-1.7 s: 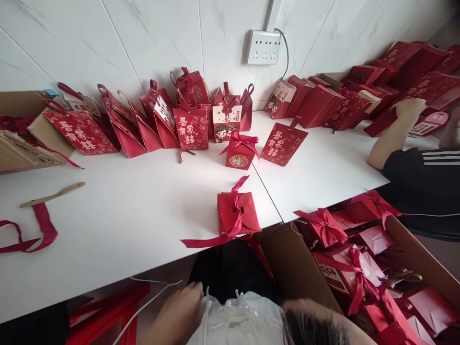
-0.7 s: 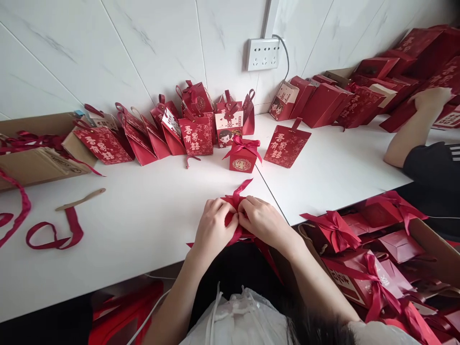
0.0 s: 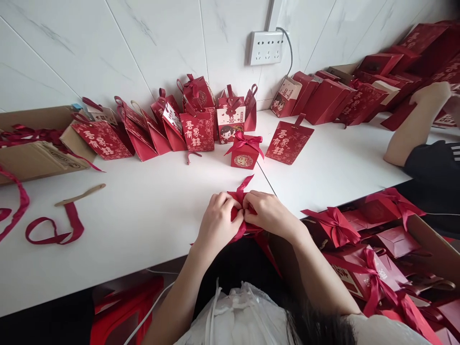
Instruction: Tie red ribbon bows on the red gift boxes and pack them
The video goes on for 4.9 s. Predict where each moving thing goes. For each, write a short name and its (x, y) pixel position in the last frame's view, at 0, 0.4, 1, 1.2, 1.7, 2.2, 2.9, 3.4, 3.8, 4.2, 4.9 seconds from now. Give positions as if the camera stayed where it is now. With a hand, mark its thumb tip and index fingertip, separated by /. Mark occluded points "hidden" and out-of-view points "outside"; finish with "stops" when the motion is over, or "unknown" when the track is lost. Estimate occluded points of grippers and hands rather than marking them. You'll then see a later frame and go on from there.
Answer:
red satin ribbon: (241, 202) (241, 202) (241, 203) (243, 204) (243, 204) (245, 205) (247, 212) (247, 214) (243, 213) (238, 204) (239, 205)
left hand: (238, 210)/(239, 211) (240, 209)/(240, 211) (238, 210)/(239, 213) (239, 210)/(239, 212) (239, 210)/(242, 209) (238, 207)/(242, 209) (239, 206)/(240, 210) (236, 207)/(238, 209) (226, 196)/(229, 195) (191, 189)/(192, 192) (154, 209)/(153, 224)
right hand: (248, 209)/(247, 211) (251, 209)/(249, 212) (249, 209)/(248, 213) (250, 210)/(249, 213) (249, 210)/(249, 213) (249, 210)/(247, 212) (257, 222)/(256, 221) (257, 230)/(260, 230) (260, 226)/(266, 226) (267, 218)/(272, 222) (292, 205)/(293, 224)

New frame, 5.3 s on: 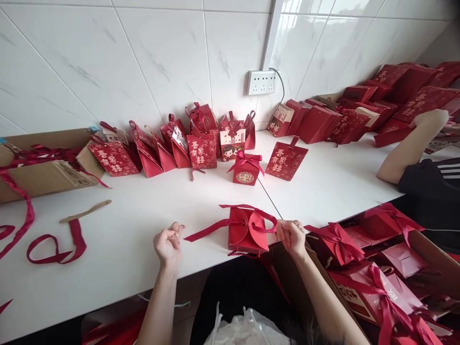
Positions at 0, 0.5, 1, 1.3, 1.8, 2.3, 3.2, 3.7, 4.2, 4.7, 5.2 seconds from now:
red satin ribbon: (244, 221) (247, 220) (245, 223) (245, 223) (243, 214) (261, 189) (269, 175) (270, 170) (263, 178) (270, 187) (269, 202)
left hand: (173, 232)/(171, 247) (227, 232)/(228, 227) (207, 227)/(200, 237) (194, 213)/(190, 224) (185, 173)/(208, 184) (260, 172)/(261, 160) (262, 167)/(270, 155) (281, 168)/(270, 173) (266, 163)/(259, 172) (275, 181)/(269, 187) (272, 194)/(278, 198)
right hand: (281, 225)/(290, 246) (264, 212)/(267, 225) (298, 204)/(294, 209) (317, 198)/(306, 205) (292, 170)/(281, 187) (277, 164)/(261, 166) (291, 168)/(283, 182) (261, 176)/(270, 159) (291, 179)/(287, 186) (276, 202)/(282, 196) (266, 193)/(269, 187)

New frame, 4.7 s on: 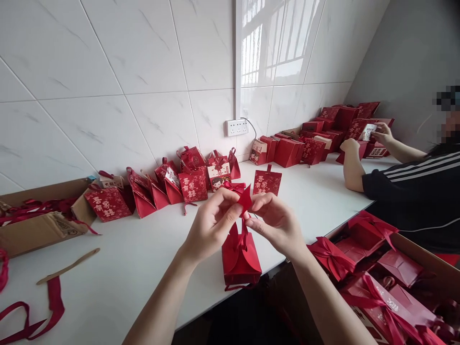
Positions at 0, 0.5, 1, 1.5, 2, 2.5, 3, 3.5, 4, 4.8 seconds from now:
red gift box with petal-flap lid: (241, 260) (241, 260) (241, 260) (241, 260) (241, 260) (241, 260) (241, 260) (241, 260) (219, 252) (217, 250)
red satin ribbon: (244, 209) (247, 222) (242, 231) (235, 228) (243, 246) (241, 248) (242, 252) (242, 255) (222, 242) (207, 236)
left hand: (242, 204)/(241, 209) (243, 214)/(250, 216) (237, 221)/(243, 225) (190, 225)/(188, 230) (177, 246)/(174, 252) (199, 247)/(195, 238) (227, 251)/(217, 266) (221, 251)/(211, 264) (201, 249)/(195, 262) (207, 247)/(196, 252)
right hand: (247, 220)/(253, 215) (245, 215)/(245, 209) (246, 211)/(242, 211) (279, 214)/(288, 211) (313, 234)/(324, 231) (289, 241)/(287, 239) (254, 250)/(264, 264) (264, 257)/(271, 263) (238, 244)/(245, 246) (205, 232)/(208, 234)

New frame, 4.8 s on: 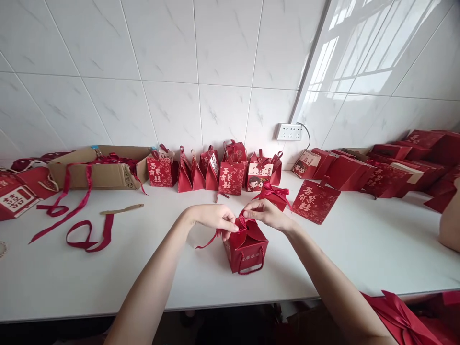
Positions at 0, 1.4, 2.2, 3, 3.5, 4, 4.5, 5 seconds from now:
left hand: (240, 233)/(227, 234) (243, 221)/(234, 226) (234, 216)/(228, 224) (248, 219)/(250, 215) (249, 213)/(240, 212) (253, 216)/(242, 217) (242, 224)/(242, 226) (248, 229)/(245, 232)
right hand: (243, 217)/(242, 222) (246, 219)/(244, 221) (245, 219)/(242, 214) (244, 219)/(240, 222) (244, 224)/(250, 219) (246, 224)/(253, 217) (247, 223)/(253, 217) (250, 222)/(254, 221)

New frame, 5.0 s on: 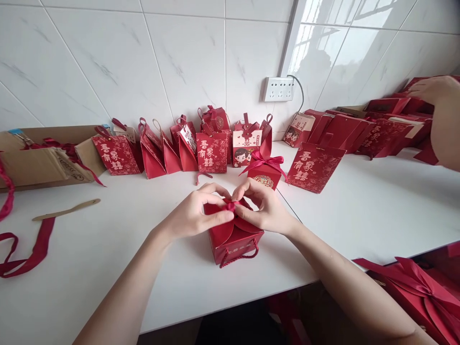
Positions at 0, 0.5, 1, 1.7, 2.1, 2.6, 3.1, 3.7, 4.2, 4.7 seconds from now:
red gift box with petal-flap lid: (234, 236) (234, 234) (234, 234) (234, 234) (234, 234) (234, 237) (253, 288) (260, 315) (262, 316) (262, 306)
red satin ribbon: (231, 207) (230, 209) (227, 211) (226, 211) (229, 208) (229, 218) (251, 263) (253, 292) (256, 294) (259, 289)
left hand: (232, 216)/(230, 220) (230, 206)/(234, 220) (229, 202)/(233, 217) (226, 202)/(225, 223) (223, 203)/(224, 217) (210, 222)/(212, 230) (217, 274)/(215, 290) (227, 321)/outside (230, 322)/outside (221, 301)/(212, 327)
right hand: (234, 206)/(240, 204) (246, 208)/(239, 216) (236, 213)/(235, 217) (236, 215)/(235, 220) (244, 213)/(239, 215) (259, 226)/(249, 226) (292, 277)/(279, 278) (286, 292)/(312, 329) (285, 290)/(311, 325) (298, 287)/(313, 316)

